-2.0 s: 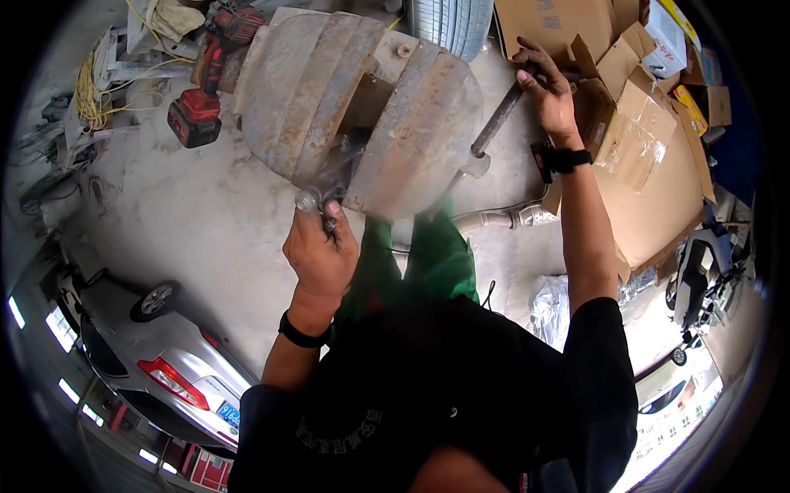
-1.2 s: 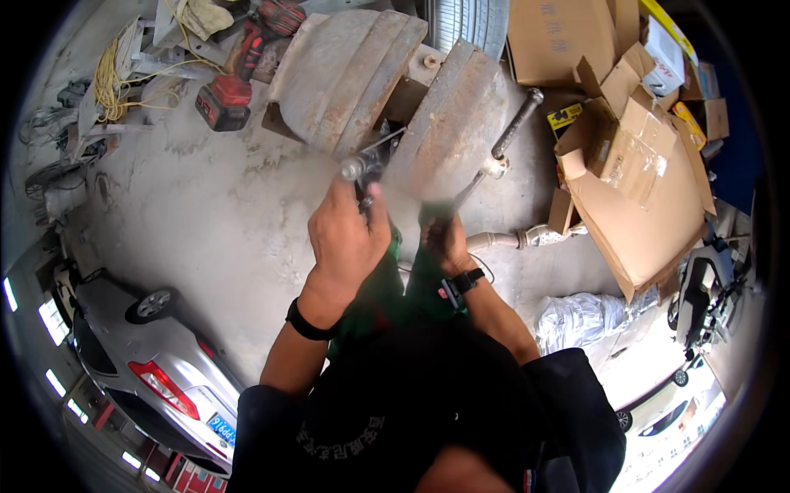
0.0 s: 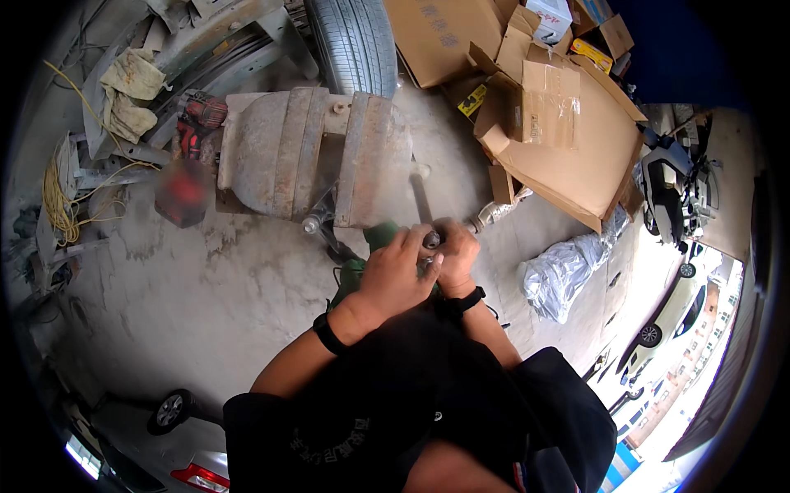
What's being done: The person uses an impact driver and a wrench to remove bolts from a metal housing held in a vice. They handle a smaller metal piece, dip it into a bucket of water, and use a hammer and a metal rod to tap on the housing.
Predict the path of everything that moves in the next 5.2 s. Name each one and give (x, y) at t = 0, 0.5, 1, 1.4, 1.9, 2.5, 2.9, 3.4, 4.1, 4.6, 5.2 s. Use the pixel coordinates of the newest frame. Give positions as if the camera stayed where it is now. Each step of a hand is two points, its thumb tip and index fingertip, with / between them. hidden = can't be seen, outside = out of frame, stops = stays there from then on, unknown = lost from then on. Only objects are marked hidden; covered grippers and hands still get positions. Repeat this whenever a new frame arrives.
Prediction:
red and black cordless impact driver: (191, 148) (191, 148) (191, 148) (191, 148) (194, 154) (135, 212) (272, 347) (333, 332) (323, 296) (335, 307) (291, 314)
small metal wrench: (425, 263) (456, 229) (181, 217) (176, 237) (184, 227) (144, 289) (201, 297) (280, 311) (247, 233) (220, 194) (260, 209)
steel socket bit: hidden hidden hidden hidden hidden (114, 137) (247, 232) (330, 232) (327, 233) (347, 224) (328, 233)
steel vice handle bar: (423, 206) (429, 185) (436, 157) hidden hidden hidden hidden hidden hidden hidden hidden
left hand: (439, 256)/(431, 229) (457, 219)/(448, 199) (192, 182)/(185, 186) (162, 191)/(176, 198) (183, 197)/(193, 190) (144, 280)/(155, 237) (213, 318)/(243, 289) (318, 245)/(334, 272) (261, 238)/(268, 248) (235, 192)/(239, 195) (274, 209)/(302, 213)
right hand: (423, 236)/(434, 225) (430, 203)/(433, 196) (443, 144)/(443, 141) (489, 179)/(492, 170) (245, 256)/(259, 242) (153, 222)/(158, 207) (263, 336)/(266, 306) (324, 328)/(345, 310) (326, 325)/(344, 310) (329, 320)/(351, 306) (293, 326)/(315, 306)

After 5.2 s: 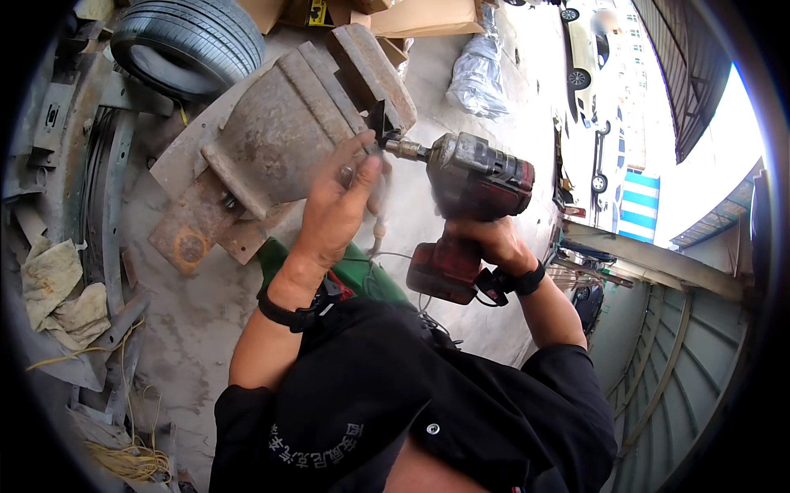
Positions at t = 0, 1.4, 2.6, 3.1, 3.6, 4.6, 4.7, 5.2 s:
red and black cordless impact driver: (472, 203) (478, 167) (482, 170) (482, 167) (484, 165) (484, 162) stops
small metal wrench: (348, 176) (427, 236) (433, 232) (438, 230) (440, 228) (443, 223) stops
left hand: (377, 155)/(382, 147) (414, 161)/(431, 175) (418, 171)/(442, 187) (425, 165)/(446, 182) (426, 162)/(444, 183) (427, 157)/(444, 181) stops
right hand: (453, 228)/(443, 203) (490, 196)/(490, 171) (482, 200)/(474, 179) (481, 201)/(472, 174) (482, 199)/(471, 174) stops

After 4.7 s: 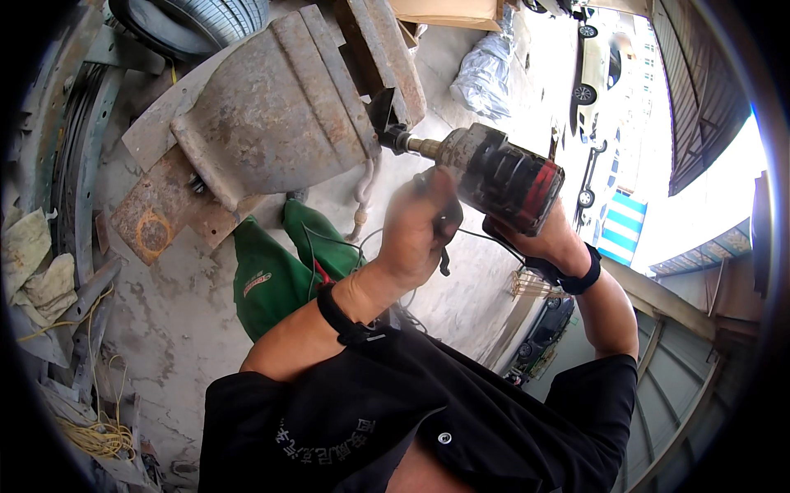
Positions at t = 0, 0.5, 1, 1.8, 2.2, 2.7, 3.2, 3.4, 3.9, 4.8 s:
red and black cordless impact driver: (501, 180) (502, 178) (503, 177) (504, 173) (504, 173) (505, 174) (488, 199) (486, 202) (478, 213) (494, 186)
small metal wrench: (443, 243) (445, 240) (446, 239) (450, 236) (452, 236) (452, 237) (426, 250) (423, 251) (412, 253) (428, 187)
steel socket bit: (422, 145) (422, 146) (423, 146) (423, 147) (423, 146) (424, 145) (420, 148) (419, 148) (417, 150) (406, 145)
left hand: (439, 161)/(451, 193) (441, 161)/(451, 194) (442, 160)/(451, 191) (441, 162)/(467, 184) (441, 160)/(469, 182) (439, 161)/(469, 179) (415, 183)/(451, 186) (416, 182)/(452, 182) (401, 191)/(442, 180) (469, 177)/(462, 182)
right hand: (486, 217)/(478, 190) (488, 212)/(480, 190) (491, 207)/(479, 185) (494, 209)/(478, 185) (494, 209)/(478, 184) (493, 210)/(478, 185) (493, 227)/(499, 188) (491, 229)/(504, 194) (486, 233)/(498, 190) (466, 214)/(461, 190)

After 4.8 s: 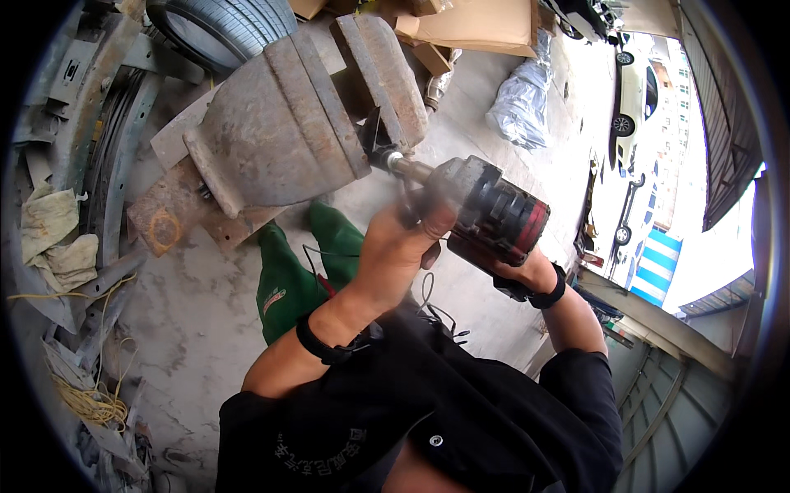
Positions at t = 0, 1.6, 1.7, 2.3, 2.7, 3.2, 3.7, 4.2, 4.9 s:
red and black cordless impact driver: (490, 214) (507, 222) (510, 222) (495, 219) (494, 224) (496, 218) (498, 207) (474, 210) (496, 173)
small metal wrench: (411, 212) (310, 113) (301, 108) (342, 134) (349, 150) (379, 239) (406, 206) (360, 96) (442, 107)
steel socket bit: (410, 169) (403, 88) (403, 88) (403, 88) (403, 88) (403, 88) (403, 88) (403, 88) (457, 106)
left hand: (449, 203)/(454, 209) (358, 146)/(353, 128) (363, 139)/(356, 124) (375, 146)/(367, 143) (370, 132)/(341, 152) (365, 187)/(371, 221) (423, 201)/(410, 206) (370, 99)/(360, 93) (455, 105)/(450, 109)
right hand: (464, 244)/(458, 218) (497, 224)/(495, 215) (498, 223)/(497, 213) (485, 221)/(484, 211) (483, 224)/(481, 215) (485, 219)/(482, 208) (488, 210)/(486, 199) (457, 214)/(457, 210) (487, 188)/(480, 183)

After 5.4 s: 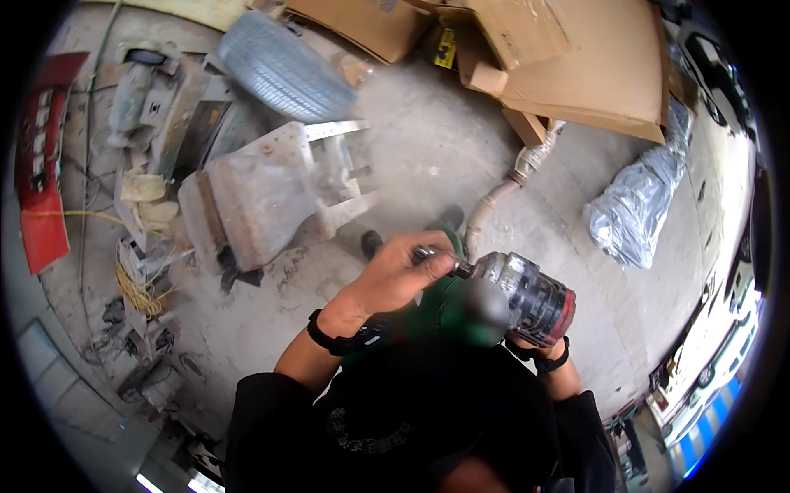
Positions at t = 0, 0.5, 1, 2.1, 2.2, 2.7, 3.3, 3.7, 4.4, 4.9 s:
red and black cordless impact driver: (512, 299) (388, 356) (308, 348) (279, 353) (280, 351) (276, 352) (275, 352) (273, 349) (276, 351) (278, 352)
small metal wrench: (422, 255) (272, 336) (261, 303) (238, 316) (238, 317) (235, 312) stops
steel socket bit: (458, 266) (300, 334) (266, 288) (273, 287) (278, 288) (271, 284) (272, 283) (264, 282) (272, 284) (279, 285)
left hand: (455, 262)/(453, 270) (288, 351)/(307, 338) (263, 297)/(289, 299) (230, 336)/(273, 328) (232, 337)/(273, 331) (230, 330)/(269, 329) (229, 326)/(268, 325) (232, 323)/(268, 329) (235, 327)/(264, 331) (237, 330)/(269, 328)
right hand: (490, 321)/(488, 289) (364, 376)/(354, 350) (304, 349)/(293, 332) (292, 362)/(301, 342) (295, 365)/(304, 344) (289, 359)/(298, 342) (289, 360)/(297, 337) (284, 363)/(293, 341) (291, 363)/(301, 346) (292, 360)/(307, 344)

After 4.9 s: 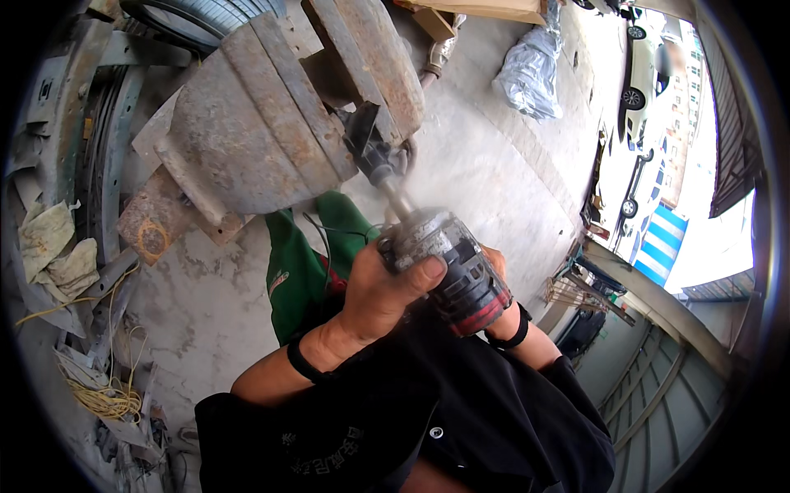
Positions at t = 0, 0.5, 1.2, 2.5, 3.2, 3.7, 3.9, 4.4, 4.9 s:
red and black cordless impact driver: (449, 271) (450, 271) (475, 252) (469, 257) (464, 258) (468, 257) (469, 245) (465, 247) (489, 233)
small metal wrench: (388, 250) (388, 250) (405, 239) (395, 241) (404, 267) (390, 241) (385, 231) (389, 235) (388, 167)
steel socket bit: (396, 195) (397, 196) (403, 187) (400, 185) (392, 180) (401, 179) (390, 167) (384, 169) (420, 154)
left hand: (442, 261)/(448, 239) (444, 260)/(445, 231) (467, 238)/(471, 221) (450, 236)/(459, 219) (427, 221)/(453, 214) (434, 236)/(454, 215) (430, 223)/(455, 211) (433, 233)/(448, 220) (373, 186)/(377, 146)
right hand: (433, 284)/(437, 254) (434, 283)/(436, 251) (445, 272)/(448, 245) (446, 275)/(448, 247) (447, 278)/(449, 233) (441, 276)/(442, 243) (444, 271)/(444, 232) (439, 272)/(438, 236) (453, 259)/(449, 240)

